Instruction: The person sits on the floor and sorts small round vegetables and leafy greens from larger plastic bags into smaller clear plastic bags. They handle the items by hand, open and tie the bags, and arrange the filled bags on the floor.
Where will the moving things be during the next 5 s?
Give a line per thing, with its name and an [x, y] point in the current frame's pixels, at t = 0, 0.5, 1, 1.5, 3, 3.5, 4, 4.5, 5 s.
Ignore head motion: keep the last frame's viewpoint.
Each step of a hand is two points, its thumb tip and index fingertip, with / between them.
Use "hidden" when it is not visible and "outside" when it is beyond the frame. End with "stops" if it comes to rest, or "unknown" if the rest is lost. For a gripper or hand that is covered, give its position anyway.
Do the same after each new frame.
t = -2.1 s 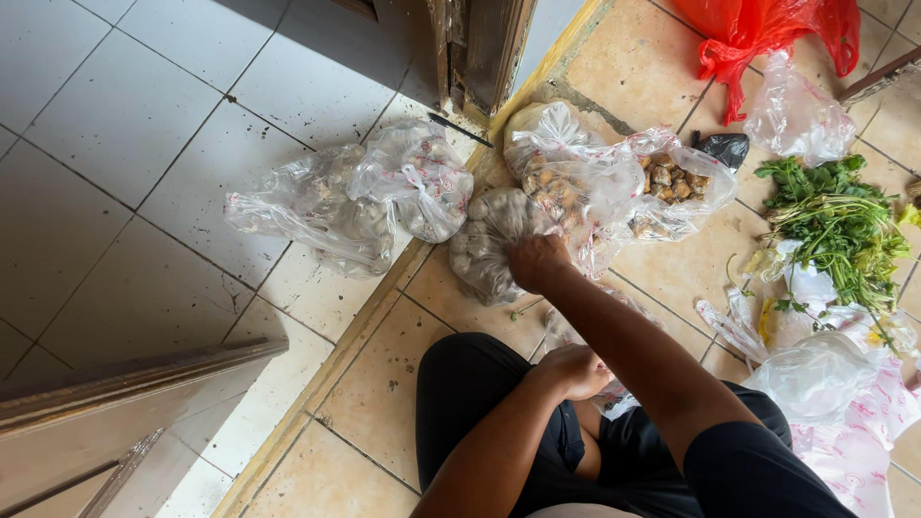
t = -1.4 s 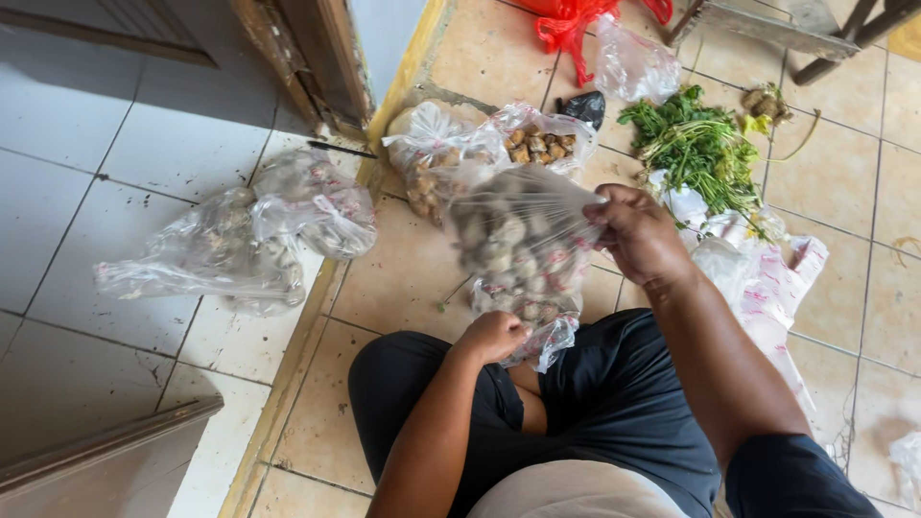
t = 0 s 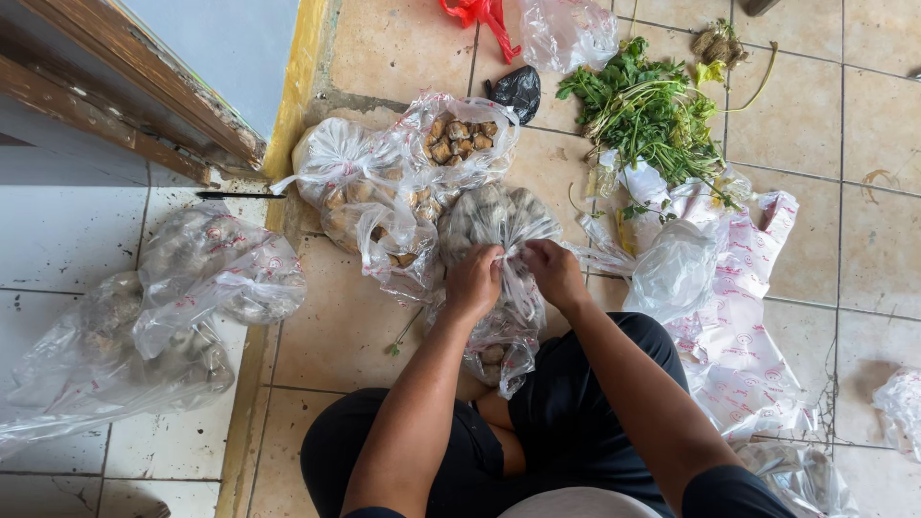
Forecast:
large clear bag of grey balls: [497, 230] [501, 235] [497, 235] [494, 237] [508, 240] [503, 244] [513, 240] [502, 238] [492, 248]
left hand: [497, 266]/[501, 251] [506, 263]/[503, 253] [501, 264]/[504, 251] [507, 261]/[504, 261] [485, 318]/[478, 334] [443, 301]/[451, 298] [454, 305]/[463, 290] [425, 319]/[458, 294] [452, 365]/[414, 326]
right hand: [528, 254]/[528, 250] [550, 246]/[556, 251] [523, 256]/[524, 250] [511, 259]/[512, 251] [503, 298]/[490, 285] [561, 264]/[556, 233] [515, 312]/[511, 308] [496, 254]/[489, 238] [492, 270]/[507, 263]

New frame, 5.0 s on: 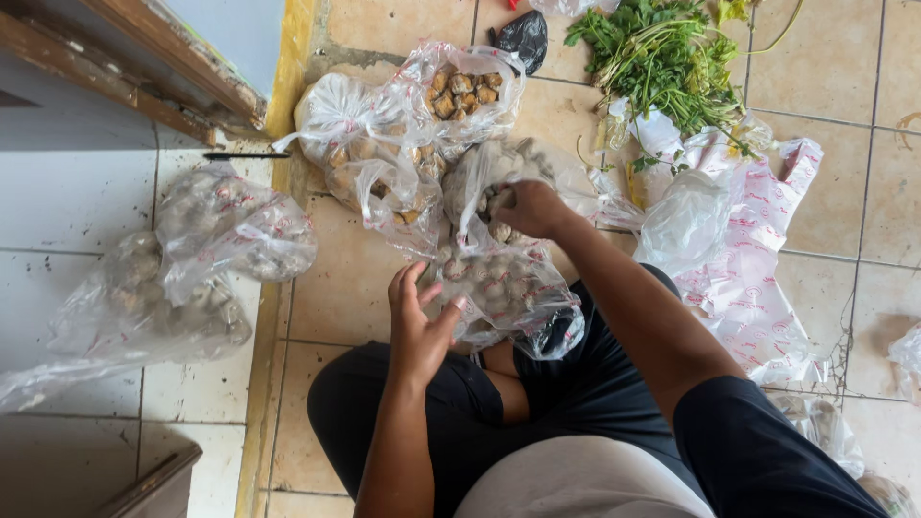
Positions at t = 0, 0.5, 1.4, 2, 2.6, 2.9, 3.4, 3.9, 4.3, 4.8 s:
handful of grey balls: [502, 216] [555, 379] [559, 335] [546, 329] hidden hidden hidden hidden hidden hidden
left hand: [459, 300]/[422, 264] [498, 394]/[473, 320] [466, 247]/[471, 243] [465, 244]/[473, 240] [427, 244]/[456, 213] [412, 242]/[450, 205] [409, 246]/[452, 208] [399, 239]/[447, 201] [406, 241]/[456, 204] [416, 247]/[461, 210]
right hand: [499, 215]/[514, 209] [552, 364]/[517, 347] [555, 306]/[540, 303] [539, 306]/[525, 302] [521, 289]/[509, 283] [491, 194]/[488, 180] [496, 231]/[482, 215] [524, 266]/[496, 252] [500, 271]/[494, 264] [503, 244]/[501, 216]

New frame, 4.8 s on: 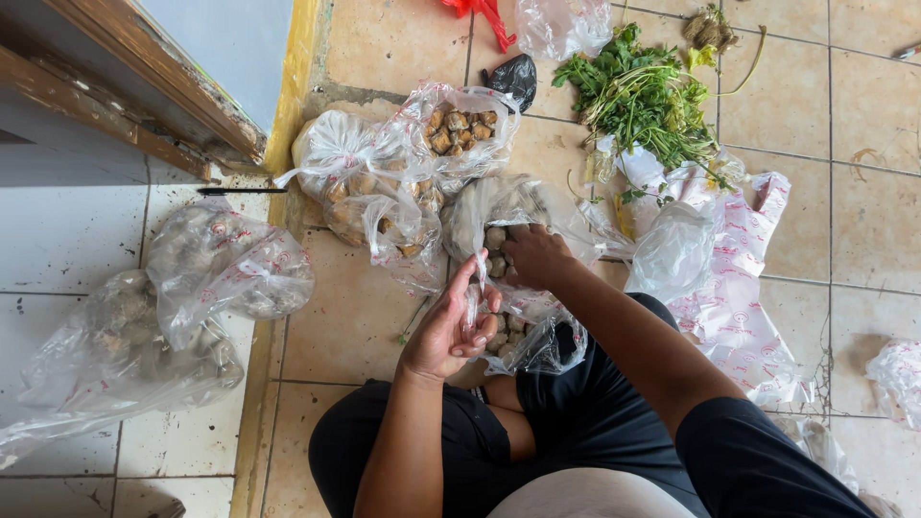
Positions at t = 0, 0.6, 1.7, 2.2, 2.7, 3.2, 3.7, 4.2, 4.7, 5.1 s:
large clear bag of grey balls: [504, 227] [514, 235] [505, 221] [523, 234] [507, 228] [500, 221] [507, 237] [514, 233] [516, 230] [520, 229]
right hand: [510, 281]/[507, 253] [559, 286]/[538, 272] [510, 243]/[496, 227] [521, 335]/[507, 319] [512, 236]/[505, 213] [498, 220]/[494, 203] [513, 252]/[510, 235] [569, 222]/[546, 216] [530, 309]/[525, 290] [611, 248]/[649, 216]

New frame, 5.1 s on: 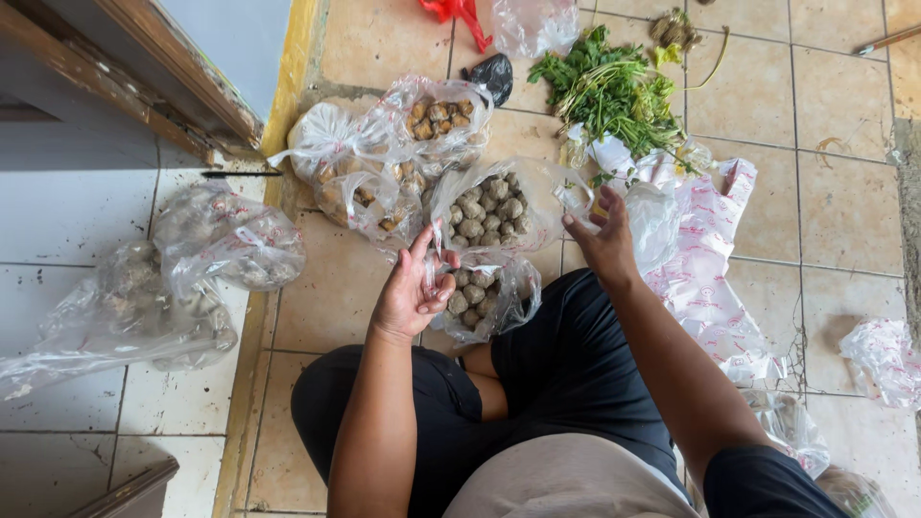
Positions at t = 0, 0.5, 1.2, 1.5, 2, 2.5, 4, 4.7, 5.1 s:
large clear bag of grey balls: [489, 207] [476, 202] [496, 167] [510, 190] stops
small clear bag of grey balls: [481, 295] [481, 295] [481, 295] [481, 295] [489, 307] [502, 326] [476, 304] stops
left hand: [394, 246]/[439, 218] [499, 281]/[497, 233] [436, 243]/[465, 220] [447, 256]/[454, 234] [443, 300]/[435, 280] [455, 305]/[453, 291] [421, 333]/[415, 312] stops
right hand: [567, 217]/[602, 188] [504, 203]/[492, 190] [527, 111]/[527, 114] [576, 180]/[601, 148] [521, 284]/[522, 241] [541, 302]/[538, 252] [556, 256]/[557, 249] stops

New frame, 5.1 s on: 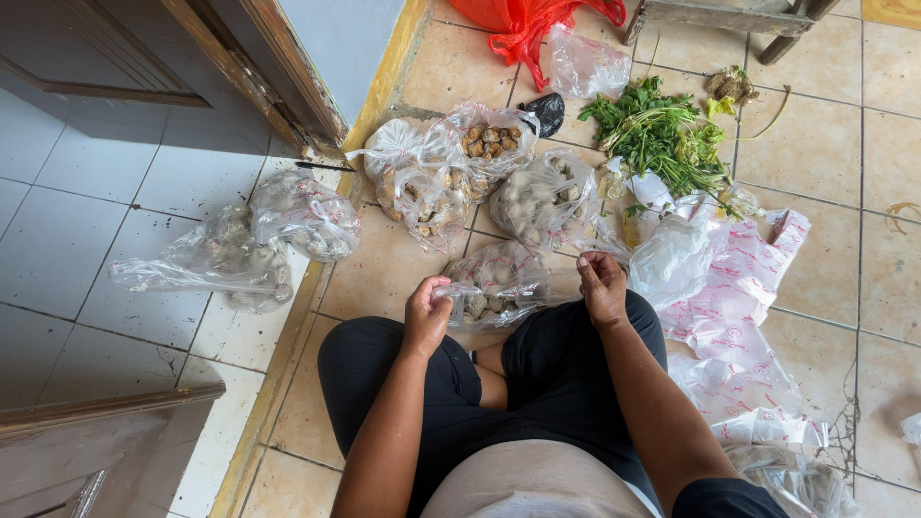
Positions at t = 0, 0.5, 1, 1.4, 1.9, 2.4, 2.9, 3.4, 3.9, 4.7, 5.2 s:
large clear bag of grey balls: [543, 199] [543, 199] [543, 199] [543, 199] [543, 199] [543, 199] [543, 199] [542, 203] [543, 174] [526, 162] [525, 163]
small clear bag of grey balls: [494, 285] [495, 287] [496, 285] [500, 259] [499, 260] [487, 276] [502, 287] [497, 278] [521, 270] stops
left hand: [449, 299]/[450, 282] [448, 300]/[448, 284] [441, 282]/[439, 270] [443, 240]/[444, 228] [446, 250]/[447, 238] [437, 295]/[425, 260] [459, 294]/[450, 260] [580, 239]/[569, 225] [486, 227]/[502, 226] [456, 205]/[493, 203] [457, 210]/[496, 206]
right hand: [580, 260]/[582, 260] [580, 259]/[581, 260] [567, 248]/[571, 247] [560, 207]/[564, 203] [559, 219]/[561, 214] [579, 281]/[586, 255] [570, 291]/[571, 292] [549, 316]/[544, 308] [539, 213]/[539, 207] [536, 218]/[538, 204] [562, 230]/[564, 212]

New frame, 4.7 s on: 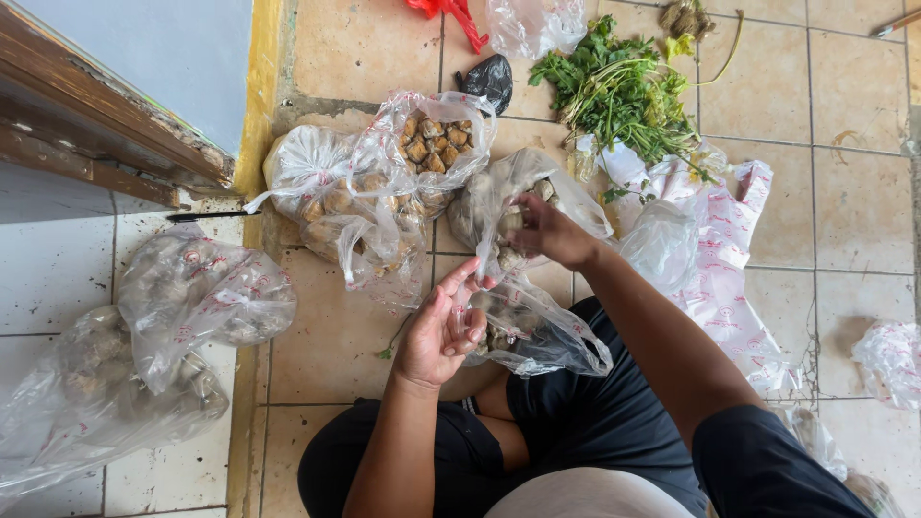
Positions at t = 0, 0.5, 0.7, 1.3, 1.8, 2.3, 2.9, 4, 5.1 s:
large clear bag of grey balls: [515, 206] [520, 214] [516, 203] [503, 202] [520, 228] [515, 223] [512, 198] [503, 201] [507, 210]
left hand: [432, 287]/[474, 261] [439, 300]/[484, 272] [436, 302]/[488, 276] [420, 297]/[478, 270] [429, 301]/[488, 275] [429, 301]/[490, 272] [427, 297]/[489, 268] stops
right hand: [510, 239]/[506, 218] [534, 236]/[531, 212] [534, 220]/[533, 207] [519, 221]/[524, 218] [519, 331]/[500, 334] [570, 289]/[554, 287] [537, 224]/[532, 194] [524, 177]/[525, 170] [522, 214]/[518, 207]

